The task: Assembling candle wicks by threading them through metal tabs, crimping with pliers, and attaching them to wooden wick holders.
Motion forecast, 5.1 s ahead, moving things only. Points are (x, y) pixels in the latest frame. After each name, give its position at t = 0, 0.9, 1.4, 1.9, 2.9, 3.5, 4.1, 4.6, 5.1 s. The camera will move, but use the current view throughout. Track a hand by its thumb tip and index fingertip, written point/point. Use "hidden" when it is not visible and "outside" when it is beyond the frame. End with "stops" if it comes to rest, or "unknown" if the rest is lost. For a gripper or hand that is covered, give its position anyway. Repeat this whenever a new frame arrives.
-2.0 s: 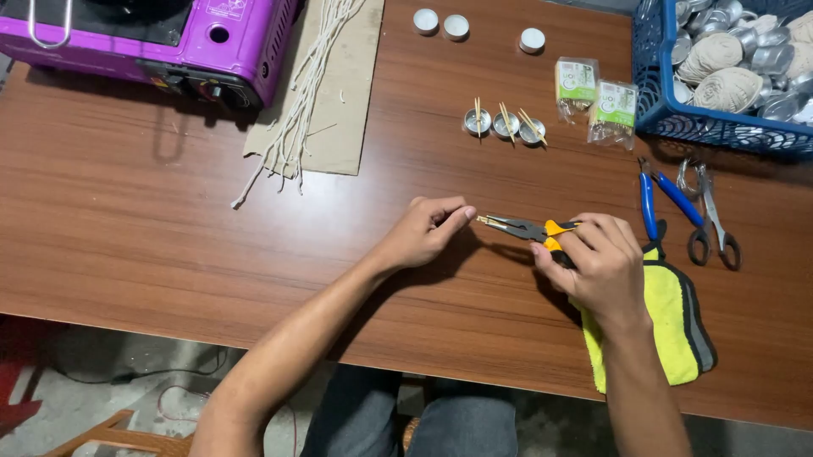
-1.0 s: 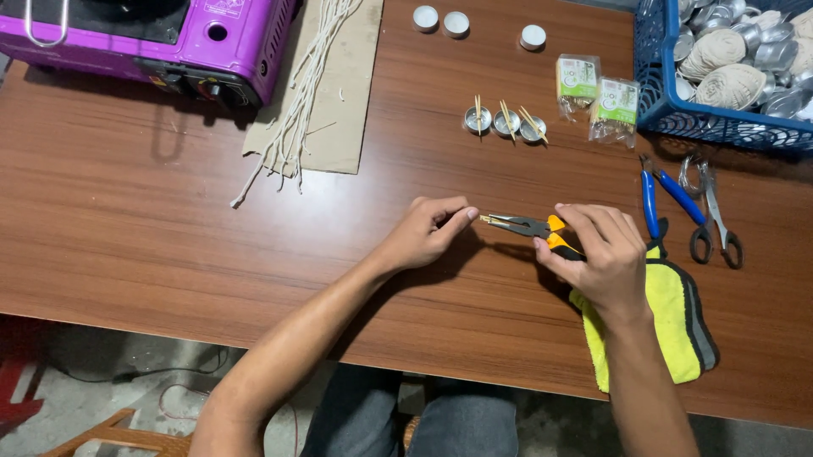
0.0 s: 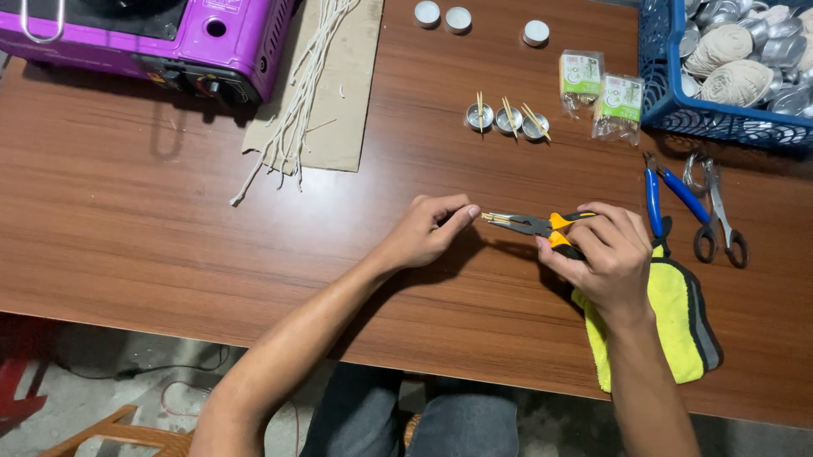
yellow and black needle-nose pliers: (550, 228) (551, 229) (551, 229) (551, 229) (551, 233) (550, 232) (545, 228) (546, 223) (587, 199)
wooden stick wick holder: (493, 218) (495, 219) (495, 219) (495, 219) (495, 222) (496, 223) (492, 219) (494, 218) (481, 192)
left hand: (476, 210)/(465, 233) (476, 210)/(464, 234) (478, 211)/(465, 233) (477, 210)/(465, 233) (479, 214)/(467, 237) (478, 213)/(464, 235) (474, 207)/(462, 230) (477, 210)/(461, 231) (460, 192)/(458, 220)
right hand: (544, 232)/(572, 245) (545, 233)/(575, 248) (545, 234)/(574, 248) (545, 233)/(574, 248) (537, 240)/(566, 219) (535, 237)/(565, 221) (541, 237)/(570, 220) (541, 235)/(562, 236) (589, 206)/(552, 226)

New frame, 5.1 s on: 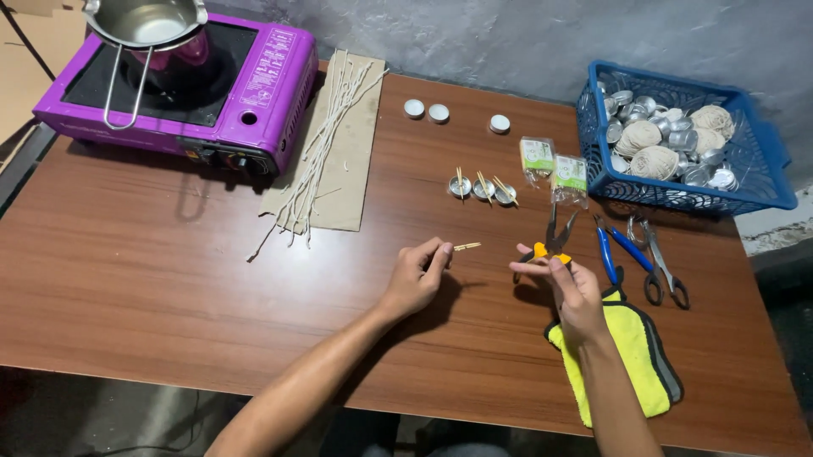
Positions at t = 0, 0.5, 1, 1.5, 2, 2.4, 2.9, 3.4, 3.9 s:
yellow and black needle-nose pliers: (551, 250) (497, 300) (483, 299) (481, 298) stops
right hand: (553, 255)/(526, 272) (509, 309)/(468, 325) (490, 309)/(471, 342) (487, 308)/(475, 327) (487, 308)/(476, 319) (484, 312)/(487, 313) (478, 328)/(473, 320) (480, 325)/(478, 318) (476, 334)/(467, 317)

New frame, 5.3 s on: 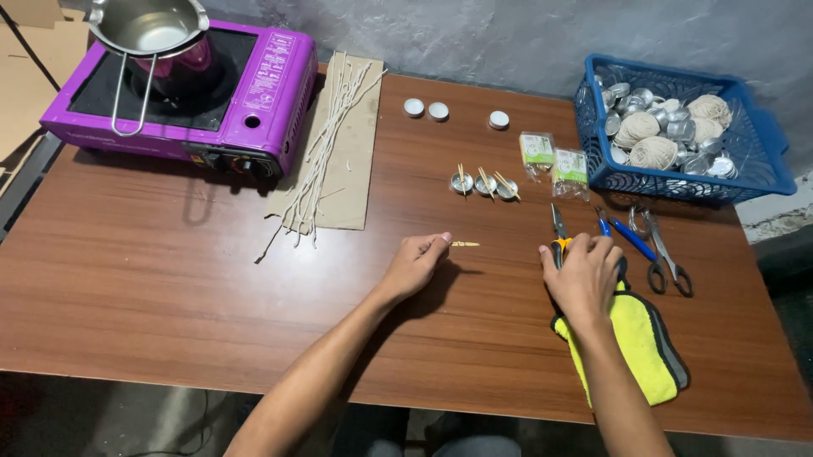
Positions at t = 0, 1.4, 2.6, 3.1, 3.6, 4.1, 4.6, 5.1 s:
aluminum tealight cup: hidden hidden hidden hidden hidden (614, 140) (558, 191) (497, 242)
left hand: (447, 239)/(433, 265) (456, 246)/(452, 264) (448, 242)/(447, 263) (453, 240)/(443, 263) (451, 242)/(447, 263) (450, 239)/(449, 260) (437, 234)/(440, 252) (449, 240)/(452, 255)
right hand: (545, 253)/(574, 253) (476, 248)/(472, 246) (609, 138)/(602, 113) (616, 148)/(603, 122) (612, 154)/(599, 150) (616, 147)/(615, 148) (560, 208)/(565, 203) (505, 252)/(507, 230)

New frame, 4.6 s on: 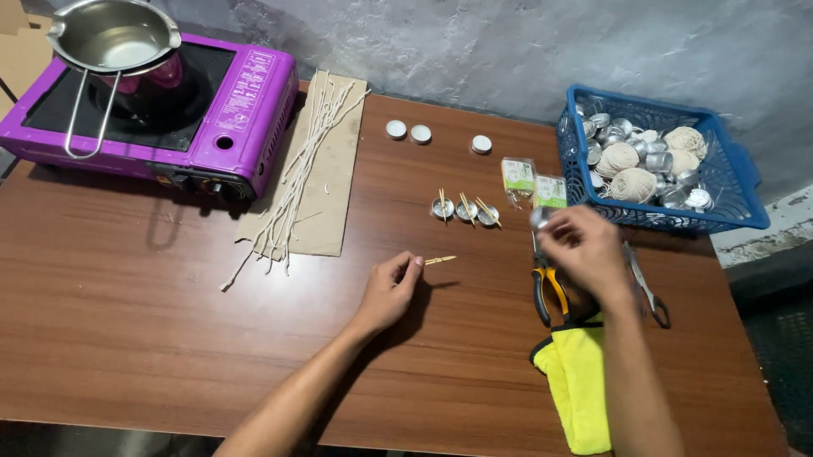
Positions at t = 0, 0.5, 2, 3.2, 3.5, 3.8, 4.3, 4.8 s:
wooden stick wick holder: (440, 260) (449, 269) (478, 273) (470, 267) (468, 266) (461, 253) (418, 200) (415, 202)
aluminum tealight cup: (540, 218) (477, 270) (480, 269) (471, 263) (468, 262) (463, 249) (420, 200) (418, 203)
left hand: (416, 260)/(419, 279) (428, 267)/(431, 283) (437, 269)/(435, 291) (430, 264)/(432, 277) (419, 258)/(426, 269) (363, 227)/(380, 239) (342, 218)/(362, 231) (345, 219)/(363, 233)
right hand: (541, 236)/(546, 231) (486, 280)/(488, 257) (495, 275)/(492, 268) (470, 277)/(478, 253) (471, 276)/(478, 253) (464, 265)/(474, 241) (421, 212)/(433, 195) (417, 213)/(435, 193)

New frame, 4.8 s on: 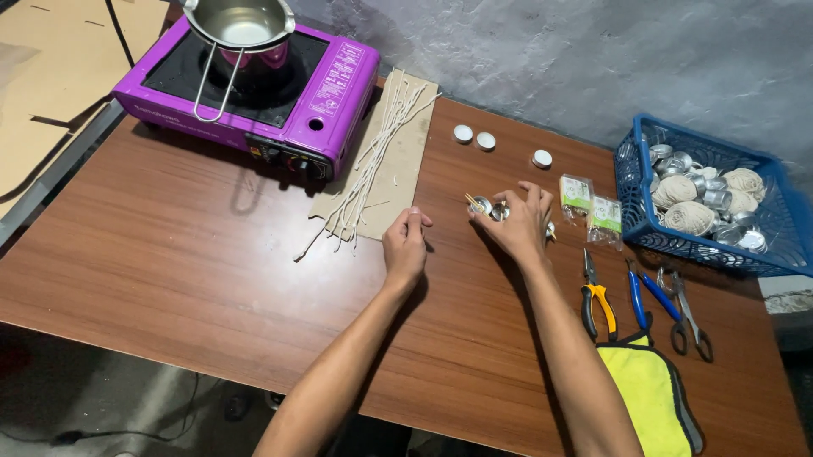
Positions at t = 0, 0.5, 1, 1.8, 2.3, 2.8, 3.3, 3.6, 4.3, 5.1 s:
black-handled scissors: (685, 312) (685, 312) (685, 312) (685, 312) (685, 312) (685, 312) (685, 312) (685, 312) (689, 317) (728, 342)
left hand: (417, 212)/(432, 227) (421, 211)/(435, 227) (423, 210)/(437, 228) (426, 211)/(438, 229) (426, 211)/(439, 230) (426, 210)/(438, 229) (426, 210)/(439, 230) (427, 214)/(438, 232) (404, 214)/(407, 199) (385, 202)/(382, 201)
right hand: (475, 216)/(495, 200) (487, 225)/(496, 217) (492, 220)/(498, 221) (492, 219)/(498, 222) (479, 212)/(497, 214) (479, 214)/(499, 217) (481, 224)/(504, 229) (498, 260)/(518, 270) (690, 345)/(699, 352) (716, 366)/(709, 362)

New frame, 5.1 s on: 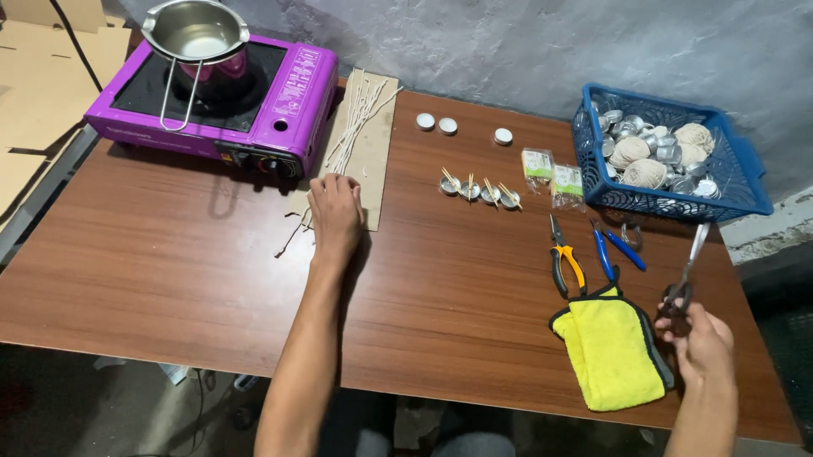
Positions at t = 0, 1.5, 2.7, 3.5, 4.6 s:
black-handled scissors: (685, 279) (481, 285) stops
left hand: (355, 189)/(352, 188) (458, 257)/(452, 236) (457, 256)/(453, 235) (462, 255)/(463, 255) (463, 254)/(463, 253)
right hand: (678, 303)/(672, 301) (476, 299)/(486, 318) stops

